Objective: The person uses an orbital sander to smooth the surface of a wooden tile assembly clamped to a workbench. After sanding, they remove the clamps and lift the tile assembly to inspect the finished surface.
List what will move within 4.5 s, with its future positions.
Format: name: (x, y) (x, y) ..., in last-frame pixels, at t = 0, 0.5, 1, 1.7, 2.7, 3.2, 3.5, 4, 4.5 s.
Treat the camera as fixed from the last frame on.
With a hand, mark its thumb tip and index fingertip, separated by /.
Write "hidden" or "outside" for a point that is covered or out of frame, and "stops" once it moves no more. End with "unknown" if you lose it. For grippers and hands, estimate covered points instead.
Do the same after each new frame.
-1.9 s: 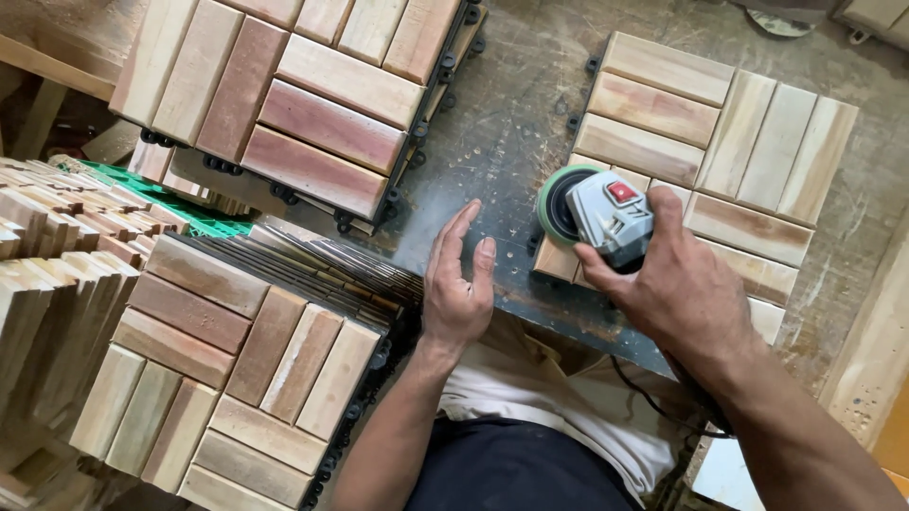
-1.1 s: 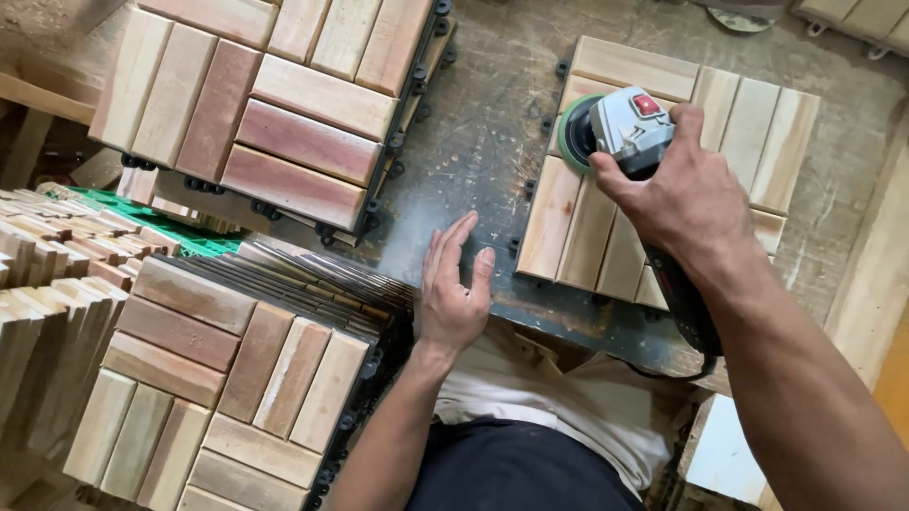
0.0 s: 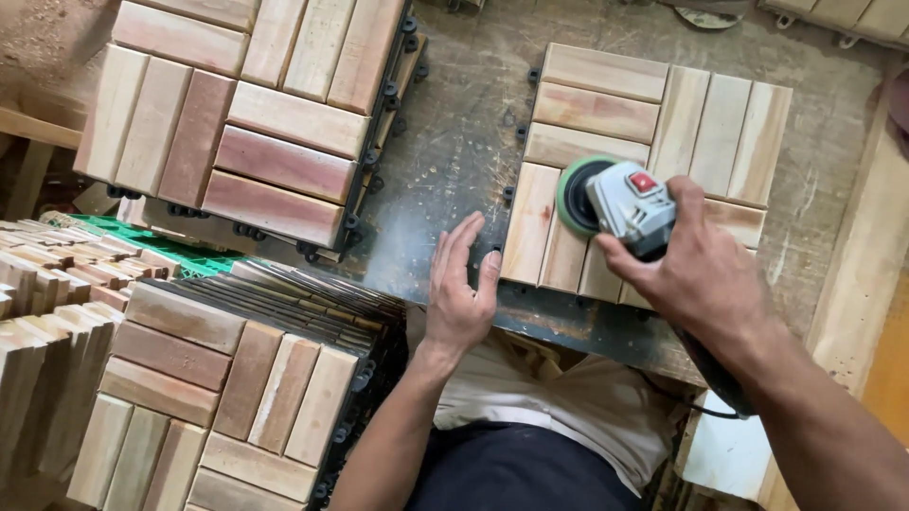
electric sander with green pad: (632, 209) (721, 191) (685, 278) (749, 276) (745, 264) (780, 251) (766, 283) (855, 178) (792, 257)
slatted wooden deck tile: (646, 176) (644, 182) (642, 184) (649, 181) (650, 169) (649, 170) (654, 176) (682, 199) (678, 202)
left hand: (492, 258)/(481, 219) (551, 248)/(531, 189) (575, 217)/(551, 153) (580, 210)/(537, 137) (593, 142)/(571, 67) (596, 144)/(577, 69) (600, 151)/(588, 78) (625, 169)/(614, 102) (625, 166)/(614, 102)
right hand: (603, 248)/(664, 194) (682, 212)/(760, 185) (656, 313)/(720, 267) (715, 301)/(785, 272) (705, 279)/(778, 262) (740, 263)/(814, 243) (728, 303)/(803, 275) (813, 186)/(886, 179) (752, 269)/(822, 256)

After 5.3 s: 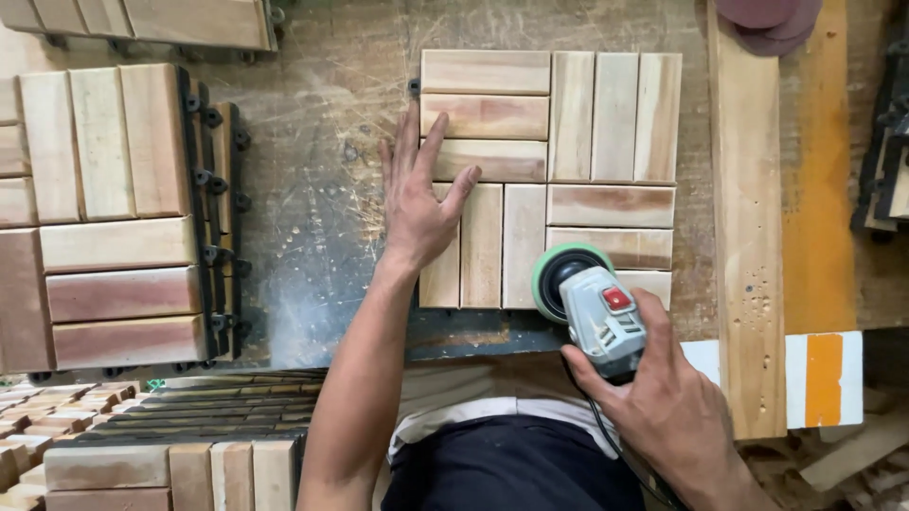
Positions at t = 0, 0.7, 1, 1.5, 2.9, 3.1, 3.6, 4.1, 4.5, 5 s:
electric sander with green pad: (604, 321) (626, 323) (701, 304) (621, 226) (601, 53) (685, 70) (681, 249) (598, 280) (570, 324) (728, 277)
left hand: (475, 167)/(445, 114) (470, 175)/(414, 133) (459, 195)/(407, 151) (491, 268)/(438, 218) (477, 264)/(421, 222) (479, 268)/(414, 224) (479, 283)/(423, 221) (441, 274)/(425, 225) (429, 276)/(415, 226) (447, 297)/(432, 231)
right hand: (568, 366)/(638, 292) (591, 365)/(660, 302) (662, 330)/(742, 290) (581, 256)/(652, 209) (552, 88)/(660, 30) (643, 92)/(769, 42) (646, 276)/(718, 240) (568, 317)/(635, 262) (545, 373)/(606, 300) (690, 303)/(769, 274)

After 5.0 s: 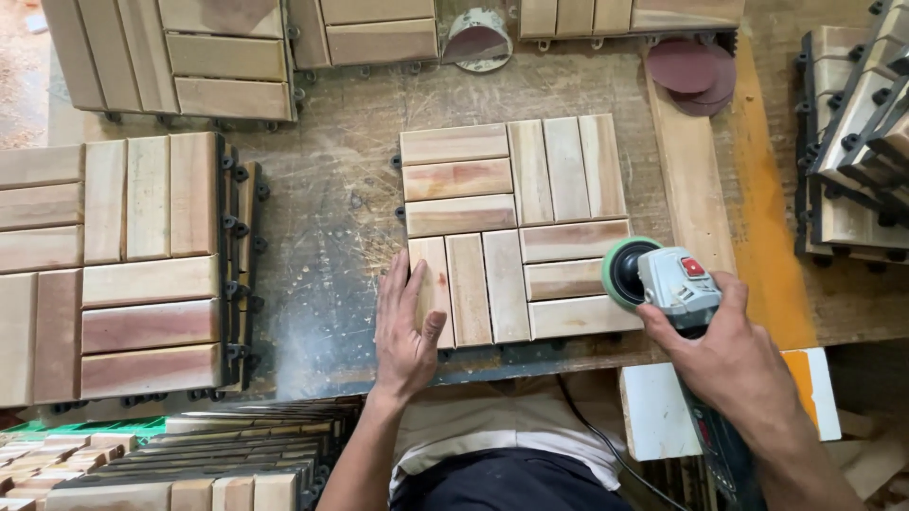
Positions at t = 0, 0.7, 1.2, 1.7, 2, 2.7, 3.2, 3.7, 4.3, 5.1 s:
electric sander with green pad: (679, 287) (597, 227) (634, 296) (622, 254) (662, 239) (651, 212) (589, 275) (668, 284) (587, 278) (642, 257)
left hand: (436, 314)/(422, 260) (447, 311)/(416, 260) (458, 304)/(417, 258) (477, 306)/(415, 254) (499, 296)/(443, 237) (502, 295)/(451, 230) (484, 282)/(451, 230) (478, 280)/(450, 230) stops
right hand: (648, 309)/(715, 284) (567, 251)/(629, 218) (603, 322)/(668, 289) (592, 278)/(659, 246) (628, 258)/(698, 241) (619, 229)/(687, 216) (562, 306)/(623, 259) (635, 301)/(707, 282) (559, 310)/(619, 264) (609, 278)/(675, 254)

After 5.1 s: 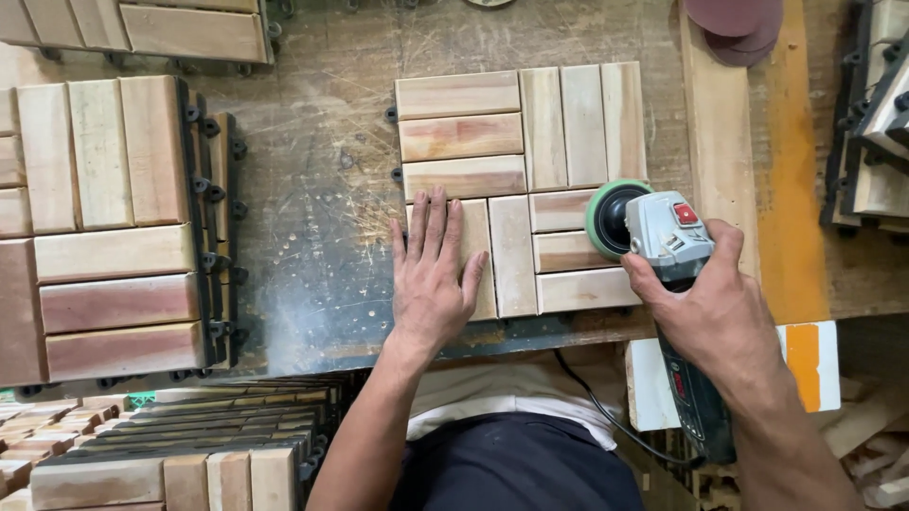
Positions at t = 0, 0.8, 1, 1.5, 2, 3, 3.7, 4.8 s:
electric sander with green pad: (670, 236) (675, 331) (587, 347) (537, 303) (547, 196) (547, 245) (519, 251) (482, 278)
slatted wooden deck tile: (528, 194) (526, 193) (526, 194) (510, 198) (515, 198) (532, 196) (524, 199) (511, 205)
left hand: (484, 254)/(457, 200) (484, 252)/(456, 200) (473, 255)/(453, 205) (424, 293)/(394, 242) (416, 286)/(403, 241) (450, 155)/(428, 110) (430, 149)/(426, 111) (400, 152)/(417, 117)
right hand: (633, 259)/(706, 232) (637, 358)/(711, 323) (560, 397)/(623, 321) (519, 353)/(567, 276) (520, 235)/(575, 166) (540, 294)/(543, 200) (519, 306)/(512, 207) (487, 336)/(473, 233)

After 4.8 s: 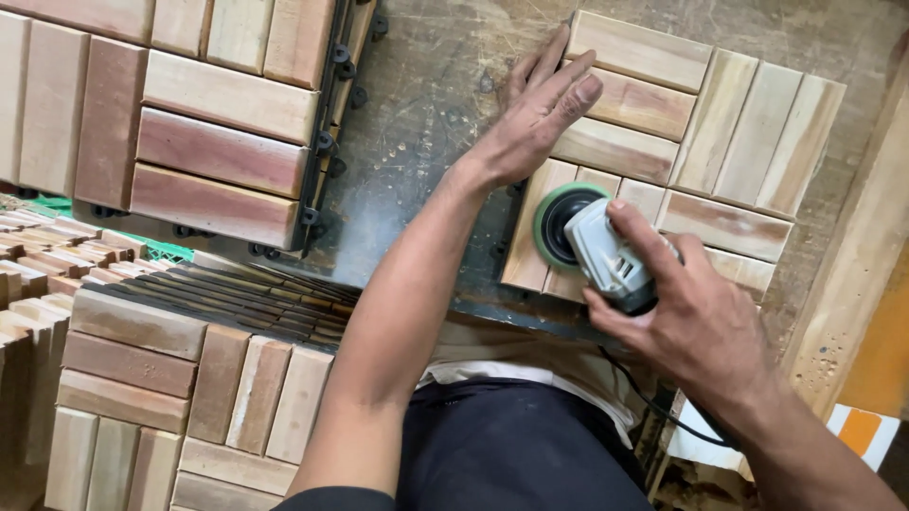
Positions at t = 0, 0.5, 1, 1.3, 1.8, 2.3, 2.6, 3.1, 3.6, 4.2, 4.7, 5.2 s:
electric sander with green pad: (608, 254) (636, 213) (587, 220) (648, 190) (753, 226) (899, 128) outside (803, 51) (707, 12) (680, 5) (889, 49) (862, 189)
slatted wooden deck tile: (668, 187) (673, 182) (670, 188) (678, 182) (678, 182) (675, 183) (675, 183) (677, 181) (693, 172) (687, 172) (664, 186) (664, 186)
left hand: (588, 87)/(590, 55) (587, 87)/(590, 54) (577, 75)/(591, 53) (571, 67)/(589, 49) (595, 83)/(593, 47) (631, 123)/(602, 40) (623, 120)/(603, 38) (625, 118)/(586, 30) (585, 79)/(550, 13) (577, 76)/(557, 13) (639, 107)/(637, 19) (637, 102)/(635, 17)
right hand: (587, 314)/(619, 204) (608, 269)/(645, 162) (567, 278)/(594, 169) (619, 247)/(663, 140) (707, 271)/(782, 176) (852, 149)/outside (859, 119)/outside (763, 78)/outside (665, 49)/outside (642, 39)/outside (841, 75)/outside (811, 220)/(895, 142)

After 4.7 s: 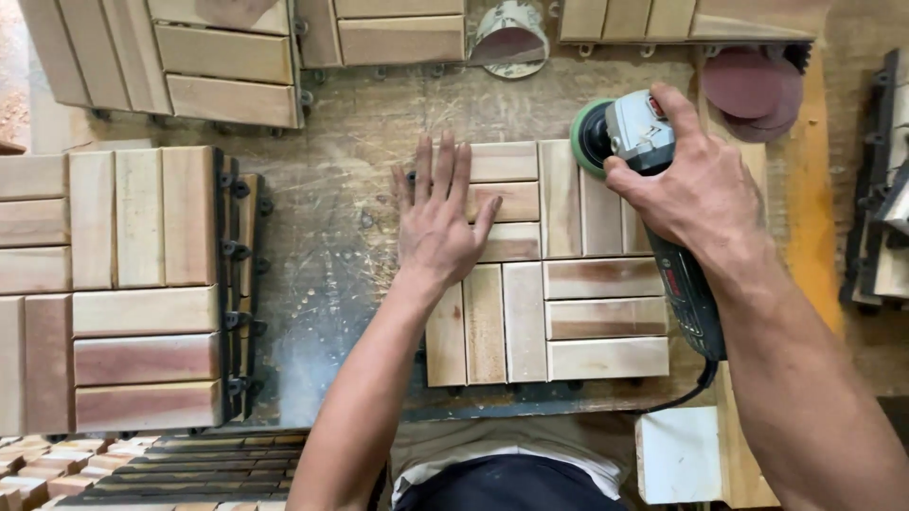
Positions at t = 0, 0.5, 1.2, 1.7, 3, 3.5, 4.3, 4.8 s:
electric sander with green pad: (642, 131) (677, 236) (614, 128) (589, 245) (652, 132) (650, 245) (691, 186) (644, 128)
right hand: (613, 160)/(658, 87) (648, 272)/(688, 191) (589, 162)/(625, 84) (571, 291)/(598, 197) (627, 164)/(668, 89) (624, 284)/(659, 198) (663, 217)/(705, 141) (617, 160)/(657, 85)

